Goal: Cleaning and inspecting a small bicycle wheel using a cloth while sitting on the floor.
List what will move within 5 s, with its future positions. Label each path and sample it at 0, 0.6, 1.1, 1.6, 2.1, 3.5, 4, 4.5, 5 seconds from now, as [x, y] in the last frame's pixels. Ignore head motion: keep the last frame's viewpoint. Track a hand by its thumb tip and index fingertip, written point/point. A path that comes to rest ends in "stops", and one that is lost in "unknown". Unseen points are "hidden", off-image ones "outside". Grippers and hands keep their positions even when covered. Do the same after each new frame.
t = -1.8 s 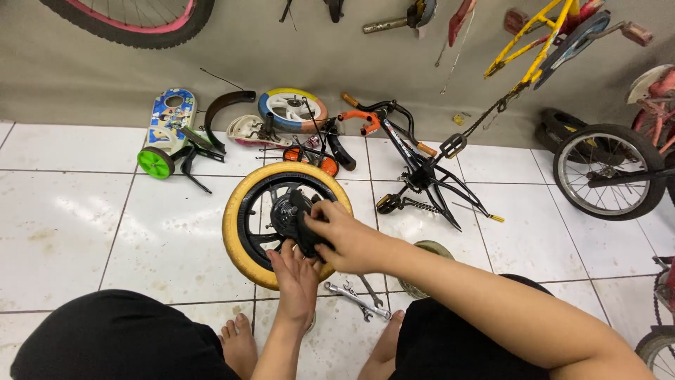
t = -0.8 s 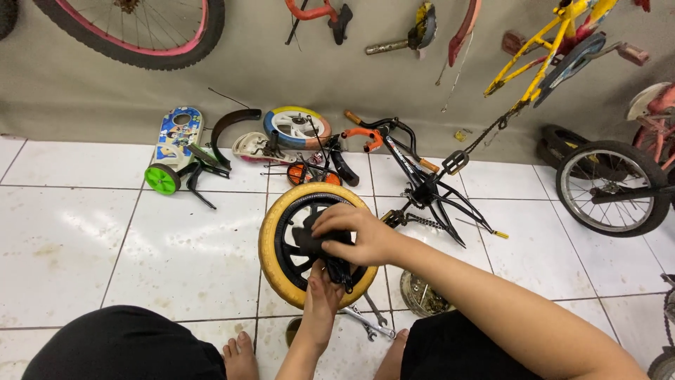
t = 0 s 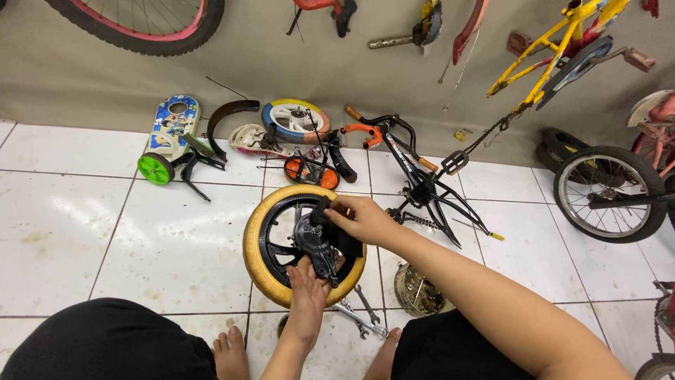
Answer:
small black wheel with yellow tire: [305, 246] [307, 247] [328, 248] [330, 250] [317, 238] [317, 241] [310, 237] [302, 238] [317, 241]
black cloth: [340, 232] [285, 240] [338, 194] [318, 232] [308, 219] [334, 240] [320, 218] [331, 211] [335, 224]
left hand: [286, 269]/[322, 245] [292, 262]/[323, 242] [310, 263]/[342, 251] [310, 263]/[343, 246] [298, 263]/[328, 238] [315, 267]/[319, 250] [299, 272]/[320, 242] [287, 266]/[314, 238] [316, 270]/[330, 245]
right hand: [330, 215]/[331, 217] [313, 249]/[313, 243] [351, 187]/[356, 182] [331, 236]/[328, 228] [332, 247]/[315, 237] [338, 234]/[332, 224] [330, 234]/[317, 216] [344, 190]/[339, 180] [330, 204]/[326, 190]

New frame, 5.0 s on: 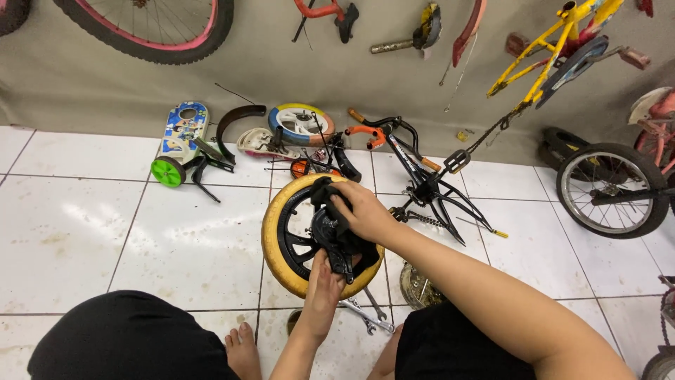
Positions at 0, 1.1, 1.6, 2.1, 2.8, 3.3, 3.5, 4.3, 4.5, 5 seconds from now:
small black wheel with yellow tire: [322, 236] [294, 229] [293, 220] [310, 217] [345, 199] [331, 226] [332, 225] [340, 238] stops
black cloth: [340, 220] [313, 225] [356, 194] [359, 198] [392, 174] [380, 205] [373, 181] [341, 203] [358, 198] [353, 201]
left hand: [322, 264]/[335, 240] [275, 267]/[312, 228] [287, 268]/[310, 228] [297, 258]/[320, 228] [295, 247]/[316, 225] [302, 246]/[306, 237] [309, 247]/[310, 238] [297, 242]/[317, 243] [286, 243]/[315, 243] [322, 251]/[321, 245]
right hand: [335, 200]/[330, 187] [316, 254]/[315, 243] [369, 173]/[357, 173] [347, 194]/[350, 188] [382, 173]/[380, 162] [363, 189]/[364, 184] [358, 186]/[374, 146] [327, 207]/[325, 201] [319, 247]/[318, 242] [356, 183]/[355, 179]

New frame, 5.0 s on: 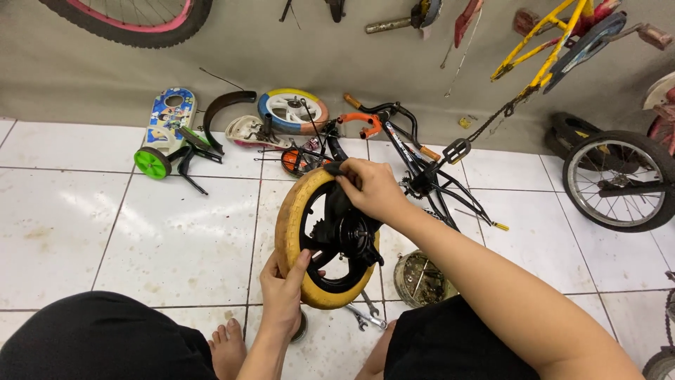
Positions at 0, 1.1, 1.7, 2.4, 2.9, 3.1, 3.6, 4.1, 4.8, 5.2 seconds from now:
small black wheel with yellow tire: [328, 235] [315, 220] [321, 228] [343, 248] [329, 239] [317, 231] [275, 214] [263, 221] [271, 220] [284, 219]
black cloth: [340, 201] [362, 161] [400, 178] [341, 194] [365, 187] [367, 193] [366, 235] [346, 257] [309, 270] [312, 282]
left hand: [306, 254]/[306, 247] [295, 257]/[288, 237] [275, 250]/[284, 238] [299, 256]/[306, 246] [289, 255]/[292, 245] [277, 253]/[279, 242] [239, 255]/[238, 233] [238, 254]/[233, 241] [247, 253]/[246, 240] [269, 258]/[270, 244]
right hand: [343, 182]/[343, 177] [393, 131]/[386, 133] [386, 144]/[383, 135] [334, 194]/[337, 183] [359, 183]/[361, 163] [364, 188]/[363, 171] [347, 213]/[346, 173] [324, 237]/[347, 187] [298, 266]/[346, 220] [289, 263]/[330, 224]

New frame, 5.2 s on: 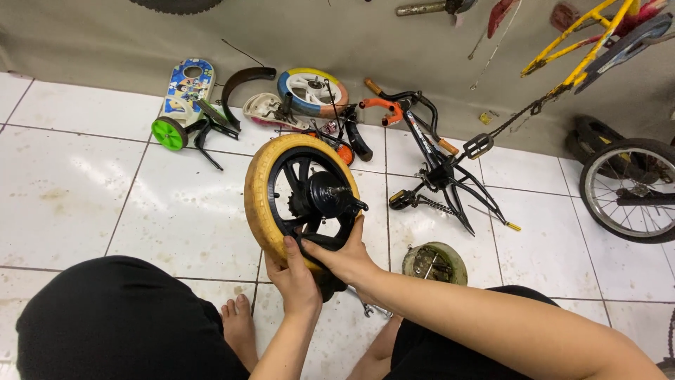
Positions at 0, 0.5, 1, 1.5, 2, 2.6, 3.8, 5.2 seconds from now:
small black wheel with yellow tire: [303, 204] [280, 197] [315, 204] [322, 210] [297, 202] [327, 192] [338, 213] [319, 204]
black cloth: [327, 269] [346, 241] [363, 188] [357, 212] [351, 199] [335, 281] [408, 163] [378, 222]
left hand: [287, 241]/[287, 227] [247, 228]/[246, 220] [259, 223]/[281, 212] [272, 221]/[295, 218] [235, 232]/[261, 211] [269, 215]/[293, 211] [282, 227]/[308, 220] [302, 241]/[292, 219]
right hand: [306, 248]/[347, 213] [324, 220]/[355, 174] [351, 177]/[358, 161] [315, 238]/[284, 216] [346, 242]/[332, 246] [323, 233]/[312, 188] [447, 126]/[434, 132] [382, 213]/[377, 208]

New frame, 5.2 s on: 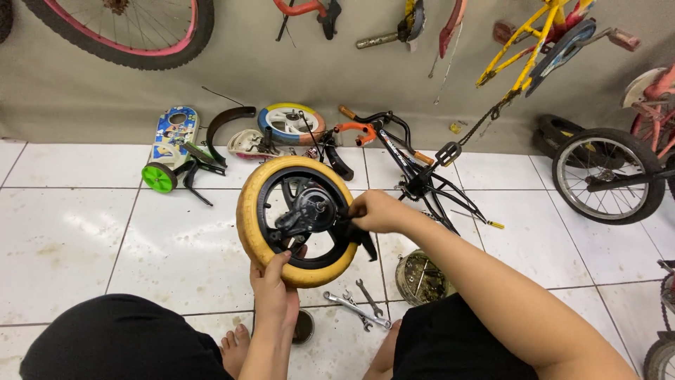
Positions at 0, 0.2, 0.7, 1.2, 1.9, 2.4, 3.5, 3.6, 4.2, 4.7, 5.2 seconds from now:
small black wheel with yellow tire: [297, 222] [287, 226] [321, 220] [314, 212] [310, 204] [302, 209] [290, 202] [289, 202] [301, 212] [287, 203] [291, 202]
black cloth: [356, 232] [332, 264] [342, 243] [348, 226] [305, 228] [301, 219] [305, 227] [303, 226] [316, 235] [333, 213] [334, 193]
left hand: [284, 258]/[274, 238] [272, 252]/[263, 238] [304, 244]/[303, 231] [304, 247]/[299, 230] [316, 252]/[306, 226] [307, 254]/[291, 225] [303, 238]/[278, 221] [303, 238]/[278, 220] [312, 245]/[286, 226] [296, 233]/[269, 221] [296, 232]/[271, 215]
right hand: [358, 223]/[354, 220] [333, 257]/[332, 254] [337, 219]/[336, 216] [305, 244]/[300, 230] [308, 227]/[307, 212] [317, 238]/[294, 230] [311, 246]/[304, 236] [314, 244]/[305, 232] [328, 247]/[321, 243] [345, 230]/[333, 227] [334, 204]/[326, 192]

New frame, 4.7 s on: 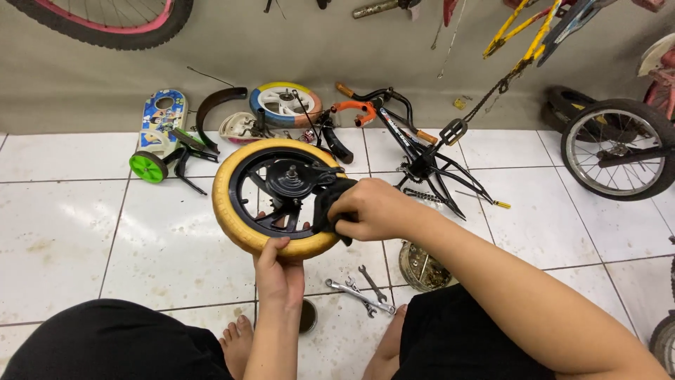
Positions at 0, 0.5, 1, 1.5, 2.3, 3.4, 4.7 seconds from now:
small black wheel with yellow tire: [281, 198] [284, 198] [280, 201] [308, 202] [295, 211] [307, 212] [311, 218]
black cloth: [331, 207] [332, 184] [333, 191] [350, 175] [334, 189] [394, 167] [344, 194]
left hand: [292, 231]/[262, 218] [291, 232]/[264, 212] [288, 249]/[264, 217] [296, 250]/[285, 215] [295, 256]/[276, 221] [292, 247]/[277, 227] [297, 253]/[284, 231]
right hand: [344, 225]/[332, 222] [332, 196]/[323, 184] [336, 200]/[334, 201] [337, 169]/[335, 161] [347, 198]/[348, 194] [424, 116]/[408, 124] [344, 191]/[339, 185]

